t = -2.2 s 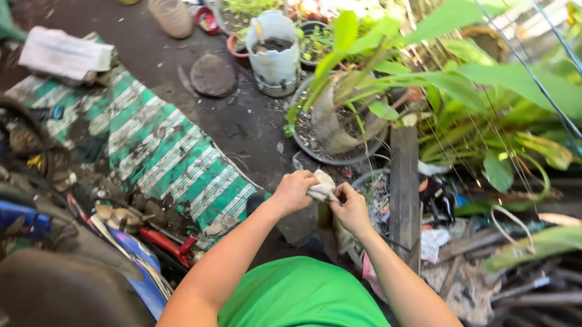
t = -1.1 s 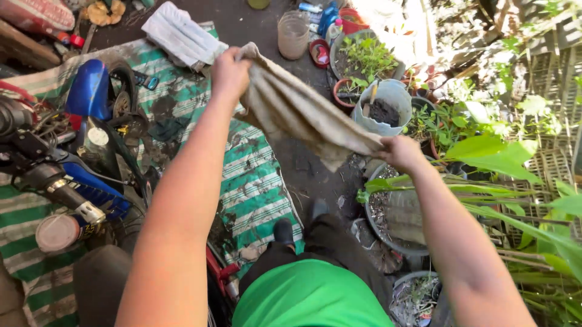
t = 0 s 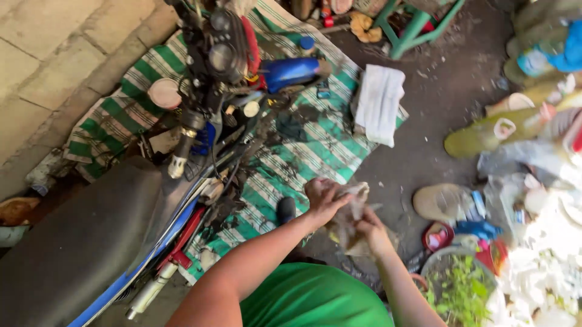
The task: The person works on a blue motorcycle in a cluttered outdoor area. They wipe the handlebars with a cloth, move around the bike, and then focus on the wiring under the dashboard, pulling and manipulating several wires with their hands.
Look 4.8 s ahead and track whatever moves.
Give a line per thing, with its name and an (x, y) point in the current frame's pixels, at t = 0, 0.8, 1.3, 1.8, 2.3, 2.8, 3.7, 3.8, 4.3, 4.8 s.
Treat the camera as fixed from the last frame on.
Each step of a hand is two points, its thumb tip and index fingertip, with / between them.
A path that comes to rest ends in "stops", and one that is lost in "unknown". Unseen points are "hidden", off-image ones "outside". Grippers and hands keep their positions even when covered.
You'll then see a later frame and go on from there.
dirty beige cloth: (349, 216) (325, 107) (333, 98) (325, 86) (328, 55) (260, 48) (310, 56) (327, 61) (361, 40) (333, 12)
left hand: (353, 198)/(337, 186) (329, 96)/(324, 111) (331, 83)/(318, 101) (326, 72)/(317, 82) (333, 23)/(334, 36) (328, 83)/(326, 97) (262, 66)/(258, 65) (233, 64)/(227, 50) (209, 52)/(206, 59) (204, 43)/(198, 42)

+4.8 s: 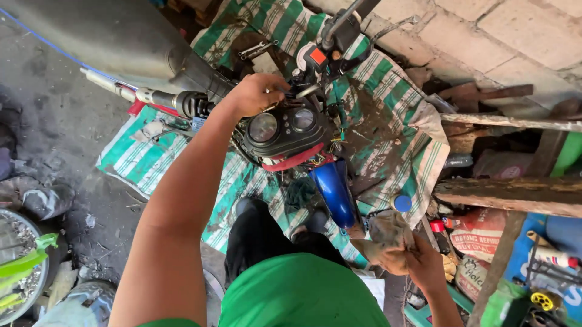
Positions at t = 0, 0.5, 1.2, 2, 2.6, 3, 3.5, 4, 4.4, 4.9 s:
dirty beige cloth: (387, 241) (357, 237) (331, 221) (344, 226) (351, 224) (345, 221) (347, 234) (341, 234) (341, 237) (353, 228)
motorcycle keys on a ring: hidden hidden hidden (273, 101) (253, 60) (263, 67) (277, 106) (277, 105) (278, 104) (274, 101)
left hand: (283, 95)/(289, 87) (277, 109)/(289, 104) (293, 111)/(276, 107) (276, 94)/(285, 100) (250, 68)/(249, 41) (260, 74)/(270, 68) (274, 97)/(280, 107) (277, 107)/(285, 116) (280, 108)/(285, 108) (251, 91)/(259, 82)
right hand: (408, 251)/(405, 232) (378, 241)/(381, 223) (348, 237)/(352, 218) (362, 238)/(366, 221) (368, 235)/(372, 217) (359, 232)/(364, 215) (361, 248)/(367, 230) (356, 249)/(360, 230) (355, 252)/(358, 234) (372, 239)/(389, 227)

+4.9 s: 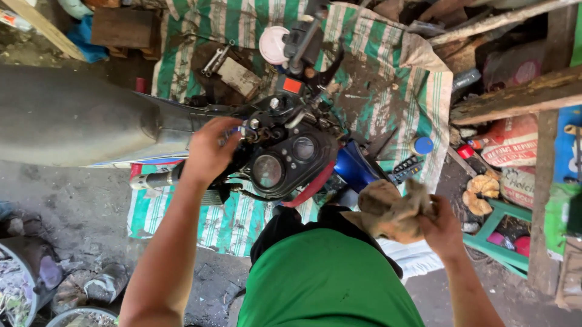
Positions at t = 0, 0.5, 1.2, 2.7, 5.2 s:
dirty beige cloth: (393, 211) (365, 176) (362, 195) (362, 195) hidden
left hand: (240, 135)/(243, 124) (157, 156)/(156, 154) (139, 235)/(129, 237) outside outside
right hand: (417, 218)/(427, 197) (378, 177)/(397, 165) (364, 252)/(364, 250) (182, 162)/(221, 187) (82, 241)/(110, 241)

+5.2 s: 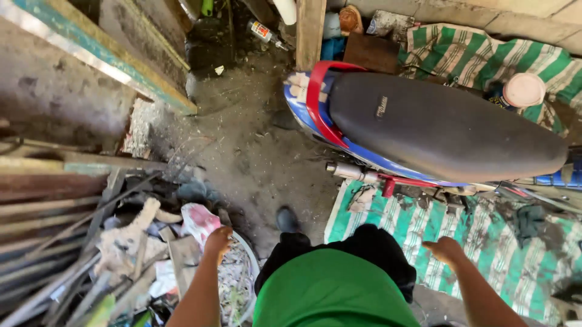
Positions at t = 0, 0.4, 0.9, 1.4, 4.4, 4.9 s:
left hand: (240, 236)/(242, 224) (248, 91)/(248, 88) (181, 91)/(184, 93) (178, 63)/(182, 68) (356, 131)/(348, 141) (362, 115)/(353, 131)
right hand: (423, 241)/(440, 246) (357, 130)/(362, 127) (325, 80)/(337, 92) (327, 99)/(335, 113) unknown

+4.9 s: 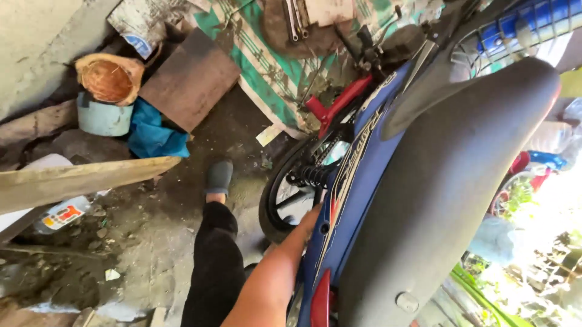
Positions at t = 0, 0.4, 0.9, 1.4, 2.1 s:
left hand: (328, 201)/(329, 205) (286, 225)/(278, 220) (300, 312)/(277, 286) (270, 309)/(261, 273) (391, 252)/(361, 256)

